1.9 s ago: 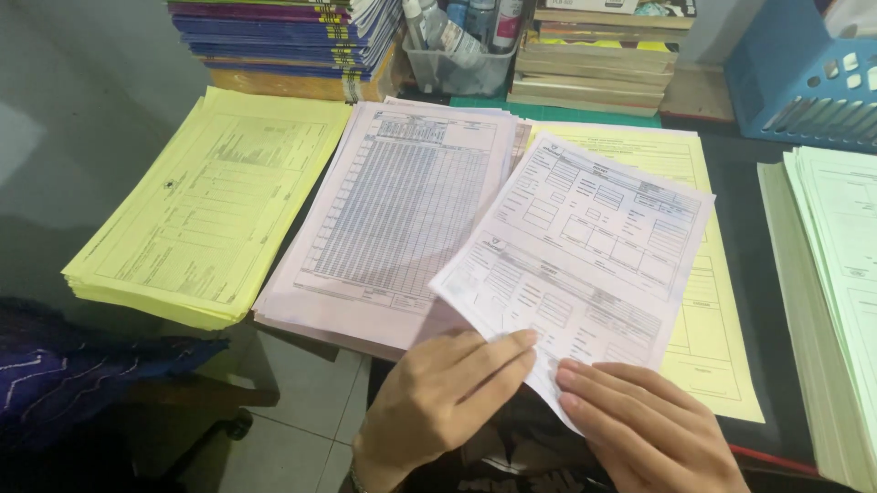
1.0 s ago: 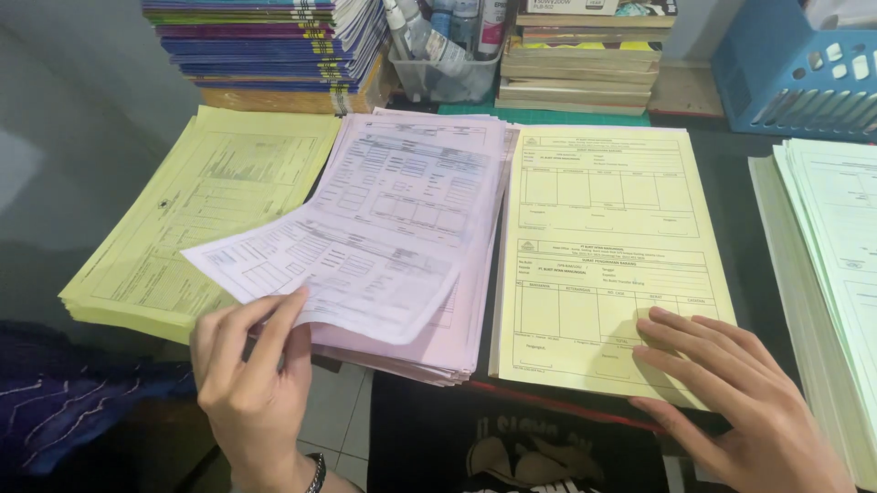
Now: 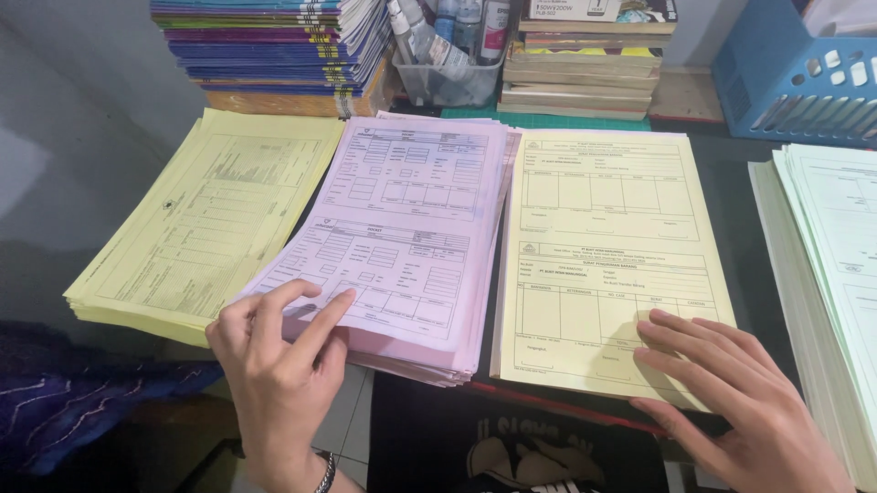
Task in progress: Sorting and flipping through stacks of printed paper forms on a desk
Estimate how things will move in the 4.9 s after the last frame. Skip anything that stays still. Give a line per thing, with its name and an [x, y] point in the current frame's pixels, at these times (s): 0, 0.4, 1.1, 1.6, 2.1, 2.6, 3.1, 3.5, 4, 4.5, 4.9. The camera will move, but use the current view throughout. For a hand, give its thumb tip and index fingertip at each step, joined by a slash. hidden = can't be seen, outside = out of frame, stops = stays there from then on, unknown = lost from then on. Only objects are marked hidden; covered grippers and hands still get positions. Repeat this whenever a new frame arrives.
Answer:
yellow form with two tables: [614, 248] [614, 248] [614, 252] [602, 275] [528, 275] [214, 200] [204, 219] stops
left hand: [321, 318]/[351, 297] [401, 380]/[398, 313] [403, 361]/[399, 311] [550, 399]/[570, 379] [451, 344]/[455, 327] [192, 295]/[185, 295] [137, 315]/[147, 295] [150, 323]/[166, 291] [173, 313]/[192, 292] [179, 317]/[194, 289] [170, 324]/[193, 291]
right hand: [639, 408]/[633, 354] [640, 410]/[632, 357] [698, 372]/[669, 345] [604, 442]/[609, 410] [701, 371]/[679, 343] [680, 351]/[671, 343] [670, 354]/[663, 346] [666, 356]/[658, 343] [665, 357]/[657, 343] [660, 412]/[647, 345] [706, 402]/[666, 360]

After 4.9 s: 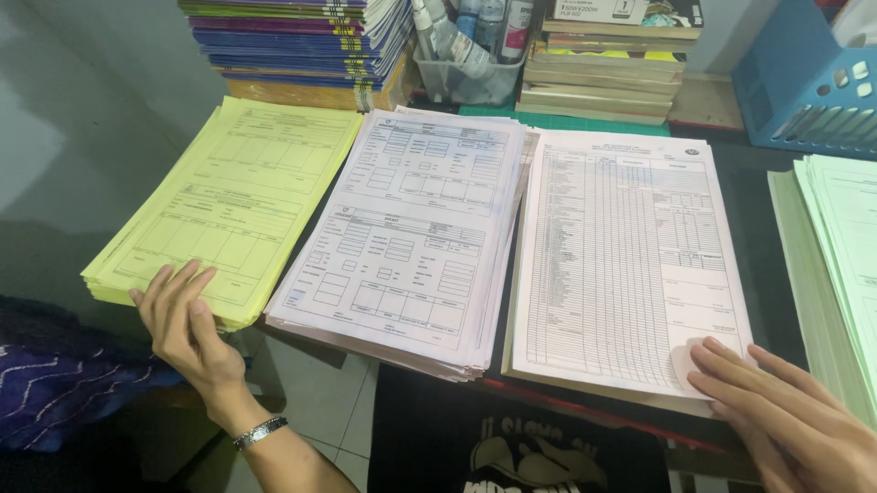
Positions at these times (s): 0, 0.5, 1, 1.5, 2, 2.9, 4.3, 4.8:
pink checklist grid form: [629, 253] [637, 268] [638, 255] [592, 254] [516, 267] [423, 225] [413, 228] [413, 228]
yellow report form with logo: hidden [657, 261] [657, 261] [657, 261] [657, 261] [657, 261] [620, 286] [445, 248]
left hand: [192, 303]/[215, 273] [208, 297]/[216, 273] [207, 300]/[218, 273] [394, 332]/[356, 284] [438, 341]/[441, 328] [347, 317]/[366, 308] [569, 420]/[598, 394] [370, 315]/[370, 308]
right hand: [724, 412]/[685, 367] [744, 433]/[718, 382] [771, 391]/[747, 353] [650, 392]/[629, 376] [628, 445]/[622, 367] [659, 423]/[648, 359] [598, 454]/[617, 434] [686, 376]/[686, 349]

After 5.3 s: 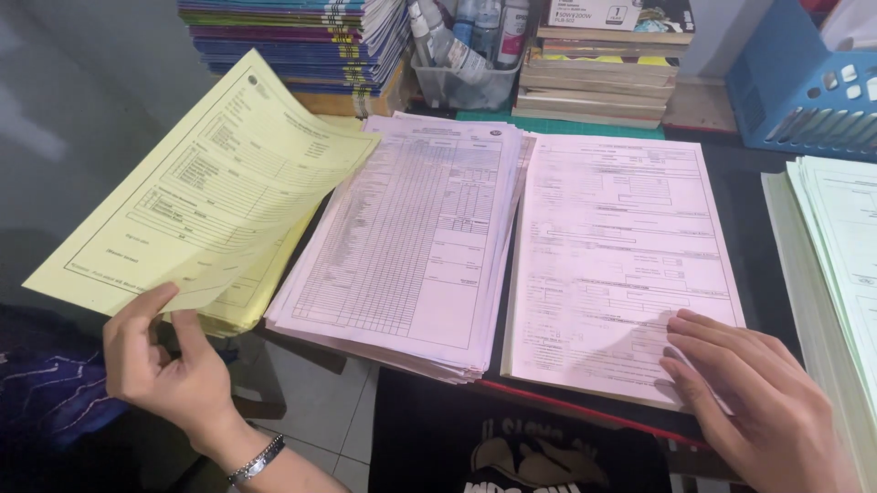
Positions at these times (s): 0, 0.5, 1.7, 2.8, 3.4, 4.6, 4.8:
yellow report form with logo: [212, 199] [223, 210] [228, 208] stops
pink form with faint sections: [623, 256] [623, 256] [628, 249] [604, 282] [411, 227] stops
left hand: [169, 303]/[176, 289] [161, 305]/[172, 288] [186, 304]/[189, 274] [540, 364]/[542, 359] [332, 285]/[329, 273] [372, 350]/[368, 307] [386, 360]/[375, 307]
right hand: [670, 366]/[667, 346] [669, 369]/[666, 348] [718, 400]/[681, 366] [584, 455]/[592, 414] [663, 369]/[663, 340] [662, 368]/[659, 346] [660, 370]/[657, 347]

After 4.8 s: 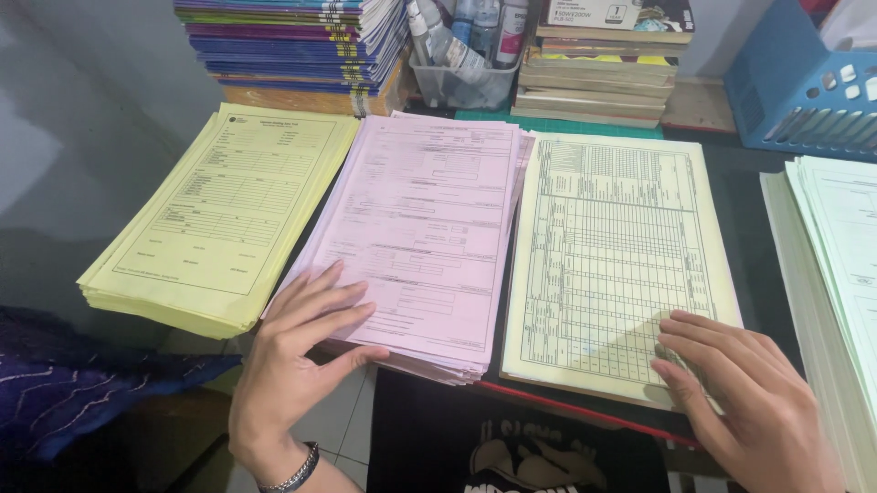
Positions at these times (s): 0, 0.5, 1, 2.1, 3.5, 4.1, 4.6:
pale yellow grid form: [621, 255] [621, 255] [622, 244] [623, 249] [638, 255] [576, 290] [293, 222]
left hand: [384, 359]/[373, 304] [376, 353]/[360, 302] [365, 351]/[345, 294] [291, 286]/[290, 271] [384, 313]/[369, 285] [504, 364]/[512, 351] [266, 299]/[276, 288]
right hand: [660, 369]/[657, 345] [658, 420]/[641, 350] [723, 387]/[684, 360] [701, 379]/[679, 357] [706, 398]/[704, 366] [617, 466]/[619, 393] [681, 352]/[680, 337]

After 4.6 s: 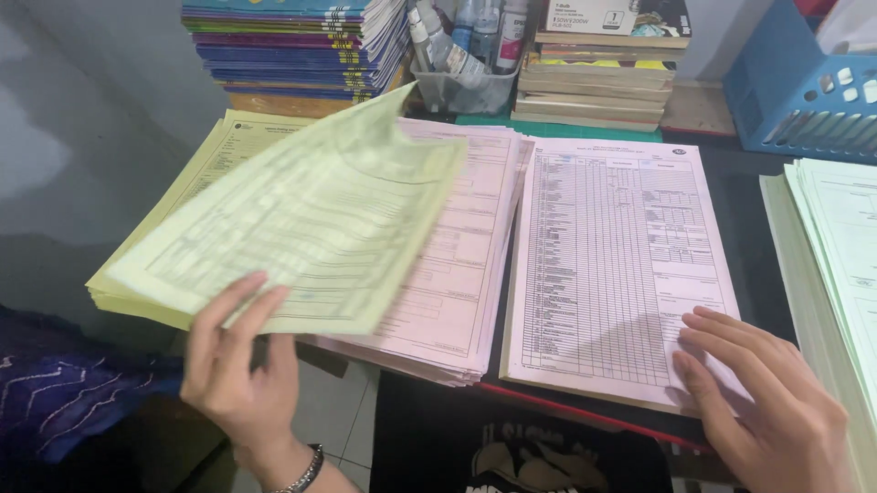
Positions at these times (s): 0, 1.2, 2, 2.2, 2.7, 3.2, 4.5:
pale yellow grid form: [295, 226] [216, 210] [226, 213] stops
pink checklist grid form: [622, 259] [622, 259] [622, 259] [622, 259] [622, 258] [627, 263] [565, 285]
left hand: [268, 303]/[278, 292] [161, 306]/[166, 290] [175, 303]/[182, 280] [180, 303]/[188, 283] [185, 300]/[188, 285] [197, 301]/[188, 285] [474, 361]/[475, 345]
right hand: [681, 356]/[680, 341] [674, 354]/[672, 345] [673, 353]/[666, 345] [671, 367]/[666, 347] [692, 420]/[669, 358] [724, 392]/[697, 387] [690, 428]/[678, 371]

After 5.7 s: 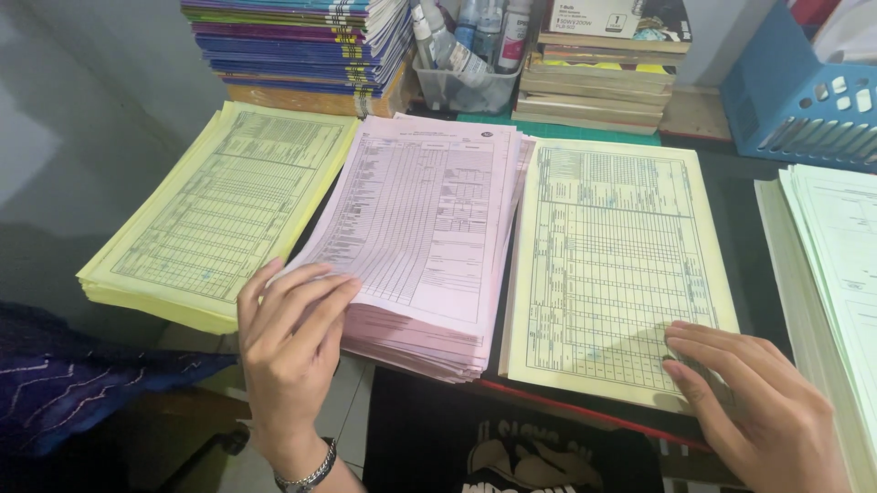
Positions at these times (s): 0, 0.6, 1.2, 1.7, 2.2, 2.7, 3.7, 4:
pale yellow grid form: [619, 260] [619, 260] [619, 260] [619, 260] [622, 257] [629, 268] [603, 290] [579, 302]
left hand: [346, 289]/[359, 284] [352, 316]/[368, 294] [371, 330]/[373, 290] [323, 293]/[329, 268] [319, 291]/[328, 269] [274, 302]/[258, 274] [537, 411]/[571, 375] [496, 365]/[501, 347]
right hand: [672, 371]/[667, 349] [667, 370]/[666, 350] [669, 369]/[666, 350] [680, 427]/[677, 362] [708, 410]/[682, 382] [713, 423]/[701, 392] [617, 467]/[620, 430] [661, 479]/[640, 407]

